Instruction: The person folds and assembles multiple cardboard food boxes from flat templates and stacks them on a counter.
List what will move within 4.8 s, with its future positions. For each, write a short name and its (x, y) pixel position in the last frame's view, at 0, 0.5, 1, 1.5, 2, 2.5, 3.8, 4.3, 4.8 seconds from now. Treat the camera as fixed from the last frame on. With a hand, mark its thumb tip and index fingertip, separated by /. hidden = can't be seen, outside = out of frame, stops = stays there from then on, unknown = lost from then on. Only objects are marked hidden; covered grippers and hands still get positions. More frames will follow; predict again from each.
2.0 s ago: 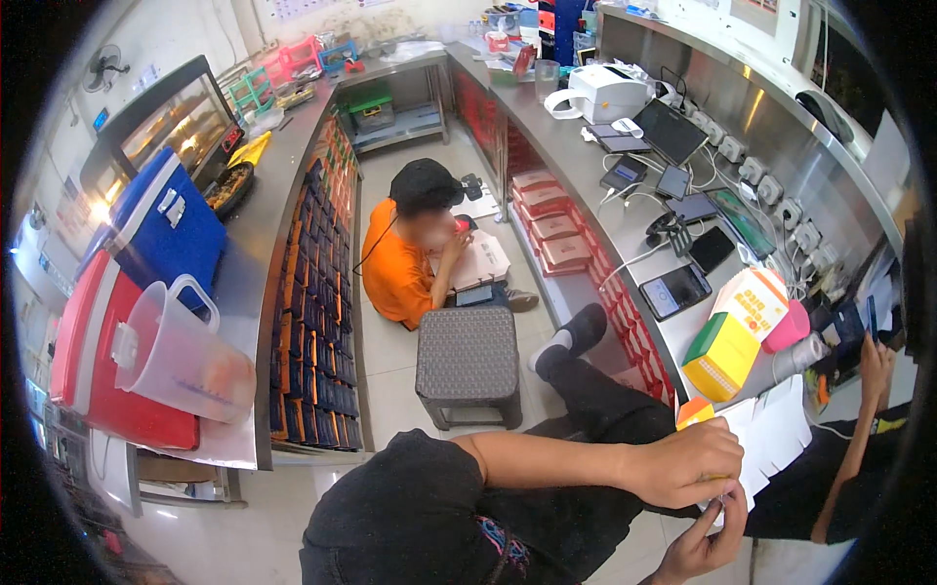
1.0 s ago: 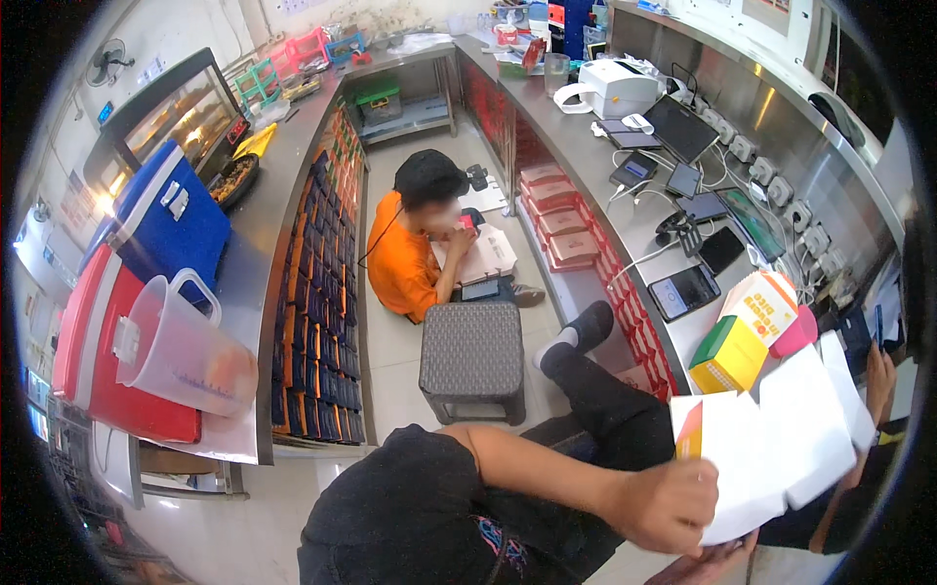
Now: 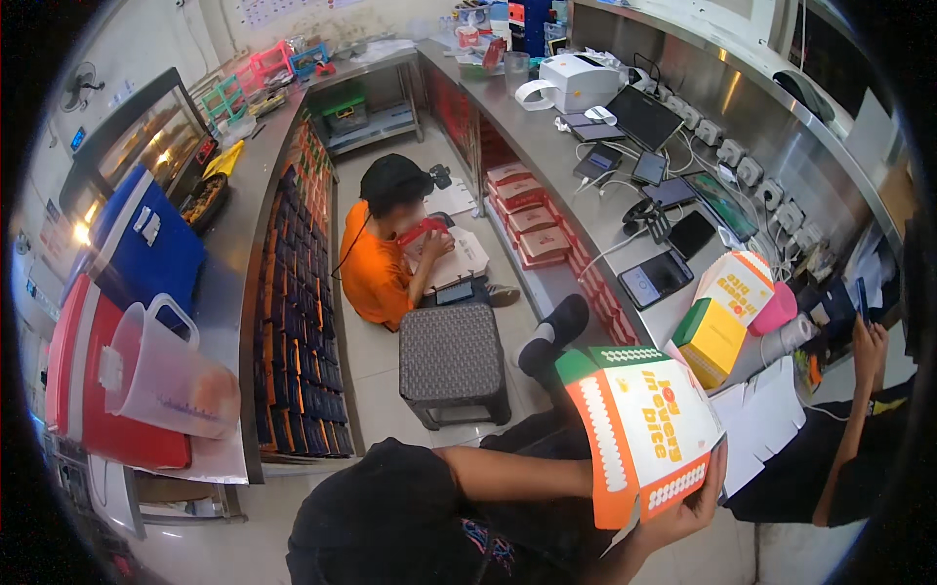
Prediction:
printed cardboard food box: (644, 431) (641, 425) (680, 378) (619, 507) (619, 510) (597, 485) (618, 435) (637, 456) (619, 426)
left hand: (685, 481)/(695, 468) (677, 466)/(690, 455) (677, 450)/(694, 443) (688, 487)/(705, 464) (662, 468)/(664, 461) (666, 454)/(672, 447) (679, 460)/(685, 452) (674, 472)/(682, 462) (673, 462)/(670, 457)
right hand: (691, 464)/(716, 442) (691, 463)/(690, 458) (663, 467)/(699, 448) (676, 477)/(665, 495) (686, 481)/(682, 476) (664, 484)/(663, 479) (691, 470)/(689, 463) (690, 475)/(696, 466) (681, 469)/(692, 468)

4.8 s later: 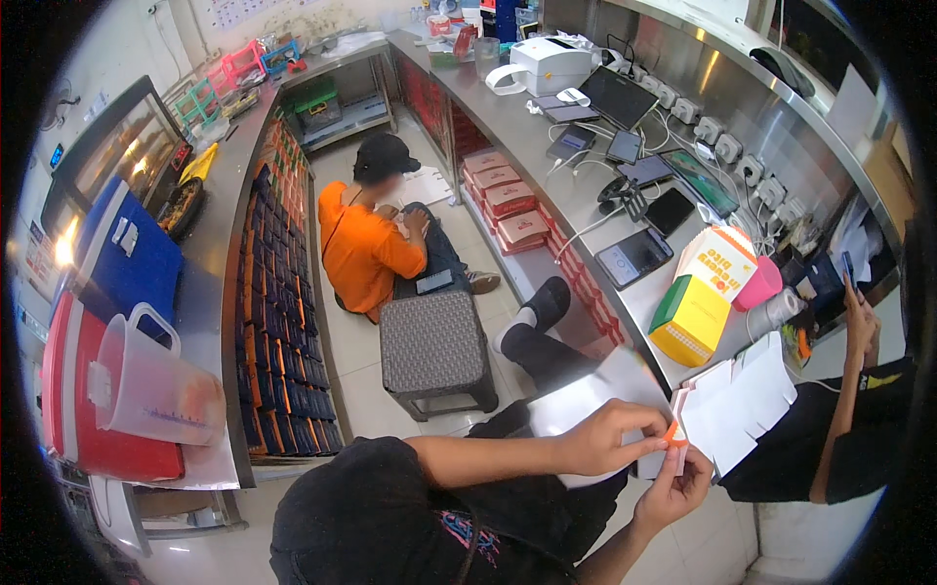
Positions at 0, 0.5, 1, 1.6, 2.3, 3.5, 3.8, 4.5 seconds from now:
printed cardboard food box: (603, 409) (592, 414) (611, 393) (621, 433) (597, 424) (646, 459) (644, 457) (638, 474)
left hand: (661, 445)/(657, 440) (658, 445)/(655, 442) (659, 416)/(655, 417) (656, 434)/(655, 427) (655, 437)/(651, 432) (655, 429)/(660, 416) (653, 459)/(650, 445) (642, 477)/(666, 453)
right hand: (670, 451)/(682, 449) (670, 444)/(674, 449) (672, 449)/(676, 443) (671, 450)/(675, 437) (664, 443)/(661, 437) (672, 454)/(680, 447) (656, 468)/(659, 464) (647, 478)/(664, 445)

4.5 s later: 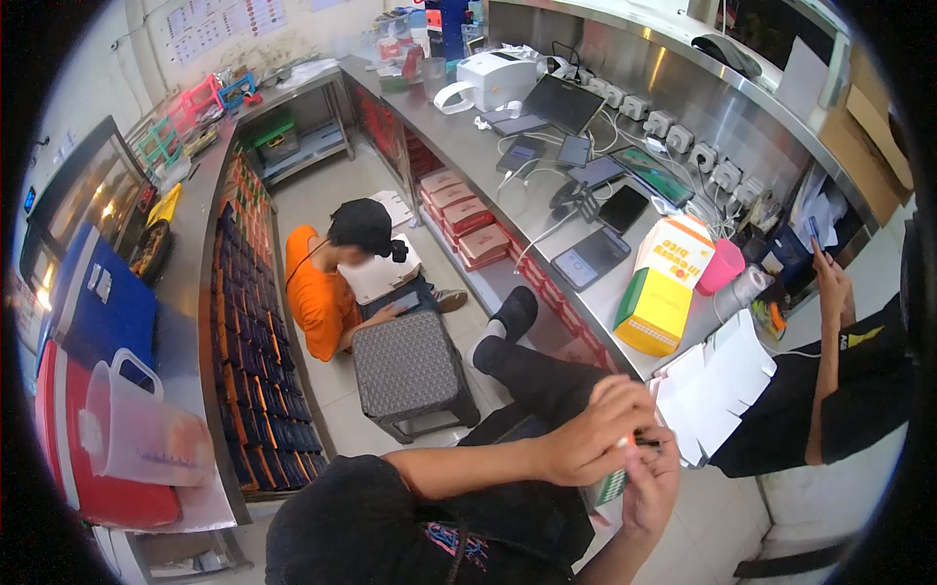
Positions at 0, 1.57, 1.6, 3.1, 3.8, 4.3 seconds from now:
printed cardboard food box: (618, 465) (643, 374) (643, 374) (617, 314) (637, 363) (628, 347)
left hand: (621, 467)/(643, 441) (631, 429)/(624, 354) (631, 428)/(622, 354) (640, 362)/(639, 360) (632, 384)/(630, 372) (634, 379)/(636, 368)
right hand: (628, 468)/(641, 434) (637, 443)/(640, 440) (637, 443)/(640, 440) (657, 394)/(688, 384) (646, 402)/(682, 373) (647, 394)/(659, 375)

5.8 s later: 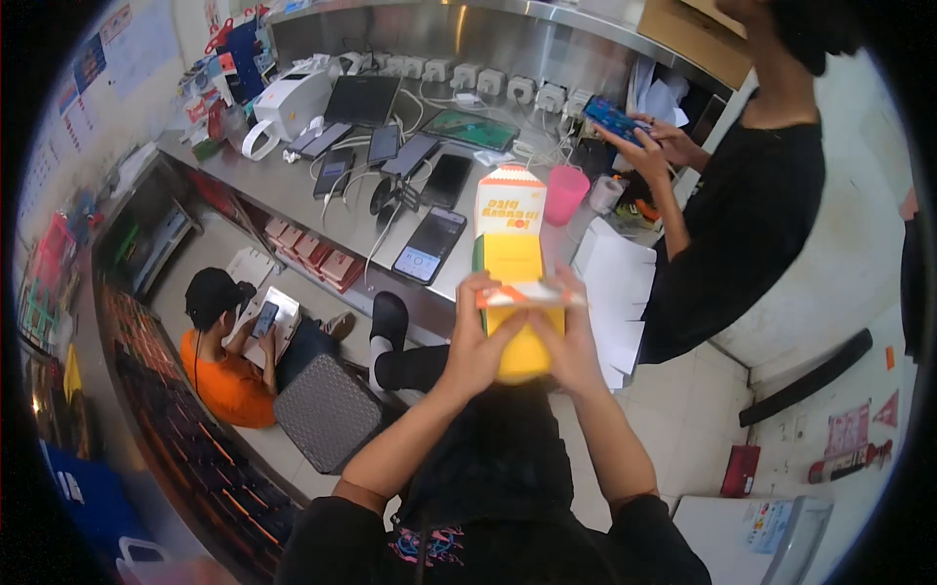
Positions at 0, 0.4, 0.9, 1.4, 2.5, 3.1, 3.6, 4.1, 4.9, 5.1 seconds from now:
printed cardboard food box: (523, 325) (505, 256) (514, 249) stops
printed cardboard food box: (615, 292) (615, 292) (599, 310) (601, 309) (603, 354) (593, 353) (447, 393) (396, 310) (419, 399) (425, 406)
left hand: (520, 322)/(498, 278) (501, 238)/(482, 226) (510, 241)/(477, 217) (520, 256)/(492, 227) (540, 367)/(528, 347) (568, 387)/(567, 377) (413, 397)/(390, 403) (465, 404)/(465, 349) (472, 379)/(469, 349) (468, 376)/(465, 348)
right hand: (534, 308)/(549, 275) (508, 244)/(521, 228) (555, 383)/(571, 324) (602, 324)/(604, 330) (553, 392)/(558, 385) (571, 394)/(575, 378) (570, 451)/(584, 443) (499, 394)/(497, 367) (508, 373)/(508, 354) (504, 367)/(502, 355)

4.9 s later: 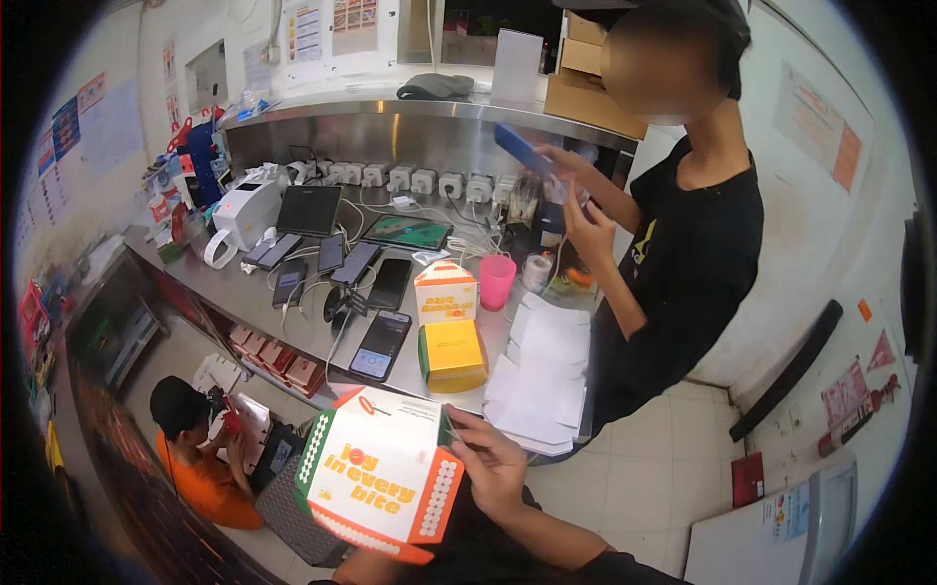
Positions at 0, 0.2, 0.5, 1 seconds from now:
printed cardboard food box: (381, 471) (386, 477) (379, 477) (407, 427)
left hand: (428, 453)/(421, 429) (424, 452)/(418, 428) (426, 453)/(419, 431) (442, 479)/(444, 462)
right hand: (458, 444)/(455, 428) (454, 440)/(450, 429) (447, 444)/(447, 426) (444, 483)/(461, 404)

